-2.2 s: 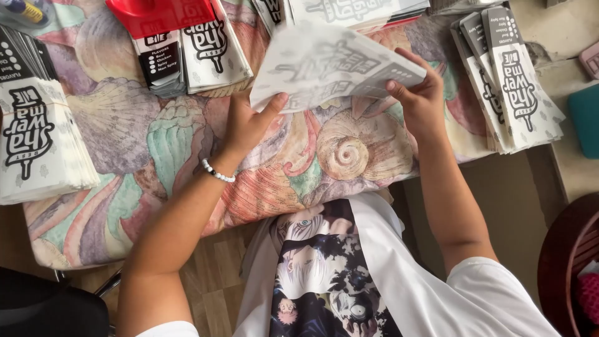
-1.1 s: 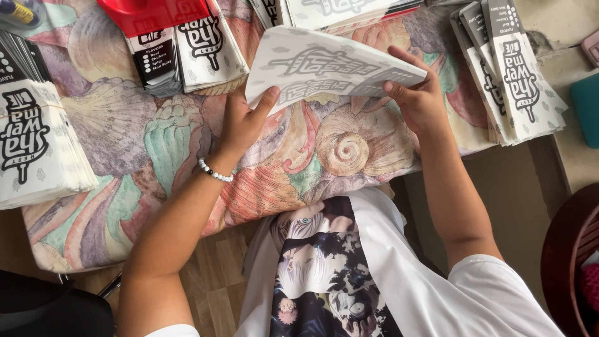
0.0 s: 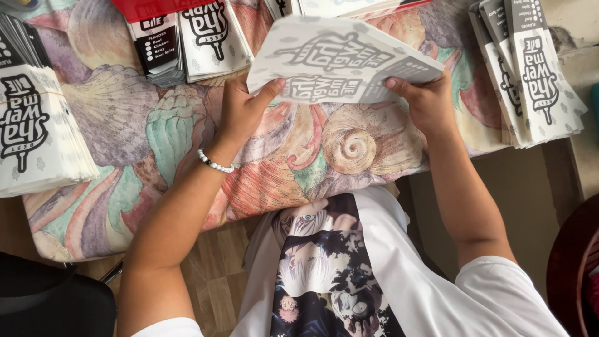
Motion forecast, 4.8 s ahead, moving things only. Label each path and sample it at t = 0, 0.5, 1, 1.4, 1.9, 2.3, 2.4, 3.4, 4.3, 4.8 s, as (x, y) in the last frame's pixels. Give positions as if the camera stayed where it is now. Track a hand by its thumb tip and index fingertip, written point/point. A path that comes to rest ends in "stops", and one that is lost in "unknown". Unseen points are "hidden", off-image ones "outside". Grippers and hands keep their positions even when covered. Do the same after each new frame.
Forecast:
printed shawarma paper wrapper: (339, 64) (337, 70) (325, 71) (342, 78) (332, 141) (334, 140) (333, 141) (335, 143) (339, 144) (346, 138)
left hand: (282, 82)/(287, 69) (287, 88)/(290, 76) (287, 87)/(289, 76) (288, 105)/(292, 120) (282, 90)/(284, 79) (284, 94)/(287, 89) (285, 92)/(288, 88) (287, 100)/(285, 99) (293, 108)/(309, 86) (287, 113)/(306, 94)
right hand: (386, 83)/(391, 64) (399, 84)/(423, 30) (370, 56)/(376, 45) (381, 30)/(387, 39) (327, 92)/(326, 92) (331, 92)/(331, 94) (338, 93)/(332, 92) (355, 97)/(316, 93) (343, 96)/(308, 94) (407, 89)/(380, 92)

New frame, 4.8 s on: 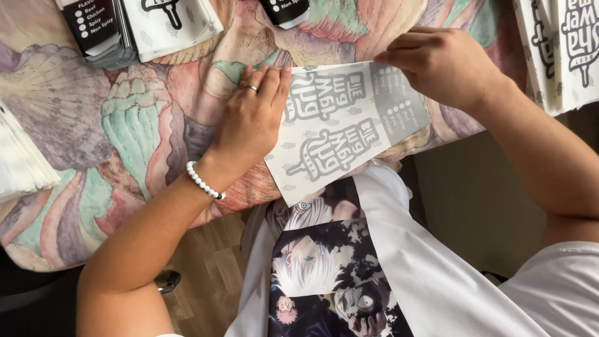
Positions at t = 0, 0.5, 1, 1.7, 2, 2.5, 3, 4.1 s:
left hand: (267, 96)/(288, 70) (267, 94)/(291, 65) (272, 100)/(309, 67) (278, 99)/(311, 70) (282, 105)/(309, 68) (275, 89)/(287, 73) (278, 93)/(301, 69) (278, 84)/(299, 69)
right hand: (413, 55)/(379, 61) (403, 64)/(362, 58) (404, 69)/(343, 53) (395, 71)/(390, 68) (447, 65)/(434, 62) (346, 79)/(342, 79) (324, 90)/(319, 84) (403, 64)/(394, 65)

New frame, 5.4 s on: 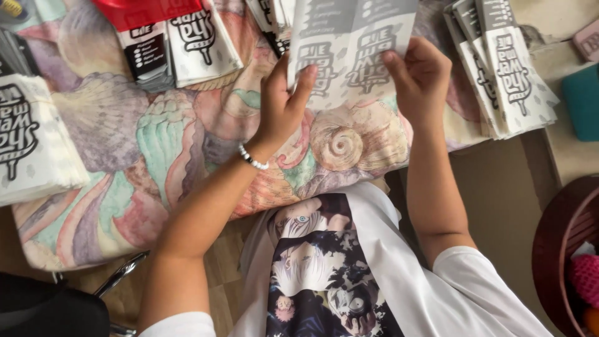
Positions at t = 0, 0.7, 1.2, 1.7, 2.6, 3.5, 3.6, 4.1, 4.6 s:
printed shawarma paper wrapper: (350, 49) (337, 95) (334, 98) (335, 90) (351, 104) (340, 104) (340, 104) (337, 105) (345, 103)
left hand: (313, 71)/(316, 66) (282, 89)/(270, 73) (272, 90)/(271, 83) (266, 87)/(268, 84) (283, 133)/(285, 140) (264, 121)/(263, 116) (263, 121)/(264, 115) (269, 116)/(284, 117) (285, 133)/(289, 141)
right hand: (384, 55)/(385, 51) (327, 59)/(334, 61) (323, 64)/(330, 63) (315, 130)/(316, 131) (309, 134)/(312, 135) (306, 134)/(303, 130) (306, 135)/(303, 130) (307, 135)/(304, 132) (316, 130)/(315, 133)

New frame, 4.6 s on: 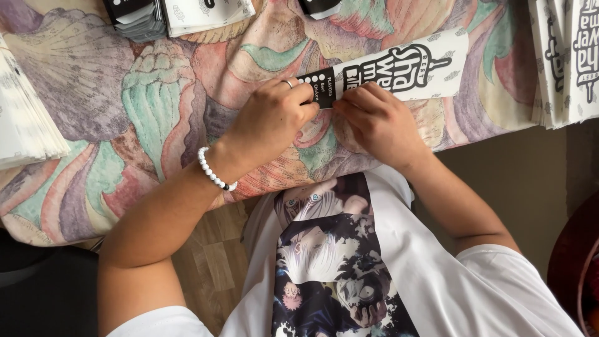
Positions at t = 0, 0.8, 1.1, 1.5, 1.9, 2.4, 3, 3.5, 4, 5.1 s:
left hand: (303, 105)/(307, 114) (315, 109)/(314, 110) (308, 108)/(311, 111) (299, 102)/(315, 104) (297, 101)/(326, 104) (290, 108)/(326, 102) (305, 109)/(324, 103) (297, 107)/(323, 102) (319, 128)/(353, 98) (300, 108)/(333, 99)
right hand: (343, 105)/(340, 108) (381, 101)/(381, 103) (385, 102)/(382, 103) (412, 99)/(401, 96) (428, 98)/(413, 96) (427, 100)/(416, 95) (330, 84)/(327, 66) (447, 29)/(424, 42) (378, 106)/(372, 98) (441, 99)/(423, 97)

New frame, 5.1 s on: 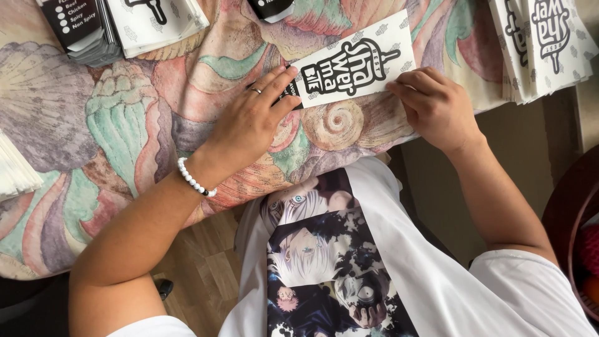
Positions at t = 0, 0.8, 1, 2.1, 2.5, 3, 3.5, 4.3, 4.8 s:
printed shawarma paper wrapper: (343, 68) (337, 65) (341, 62) (337, 68) (341, 67) (341, 67) (415, 60) outside outside
left hand: (267, 112)/(298, 99) (281, 108)/(300, 99) (285, 110)/(296, 105) (278, 108)/(289, 84) (271, 110)/(263, 77) (291, 82)/(270, 70) (340, 50)/(349, 55) outside outside
right hand: (407, 86)/(388, 86) (347, 71)/(324, 54) (323, 68)/(307, 61) (419, 92)/(406, 95) (415, 91)/(407, 96) (410, 94)/(404, 96) (347, 64)/(352, 50) outside outside

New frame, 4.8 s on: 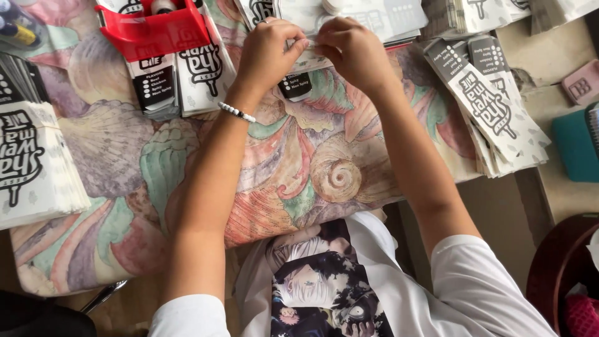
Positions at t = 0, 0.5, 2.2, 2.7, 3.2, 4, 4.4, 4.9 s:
printed shawarma paper wrapper: (354, 13) (348, 14) hidden (343, 7) (323, 42) (325, 56) stops
small white bottle: (334, 4) (334, 4) outside hidden hidden outside stops
right hand: (315, 47)/(315, 44) (316, 41)/(337, 45) outside (383, 27)/outside (389, 48)/(386, 24) (375, 63)/(381, 26) (375, 62)/(382, 25) (374, 62)/(374, 45)

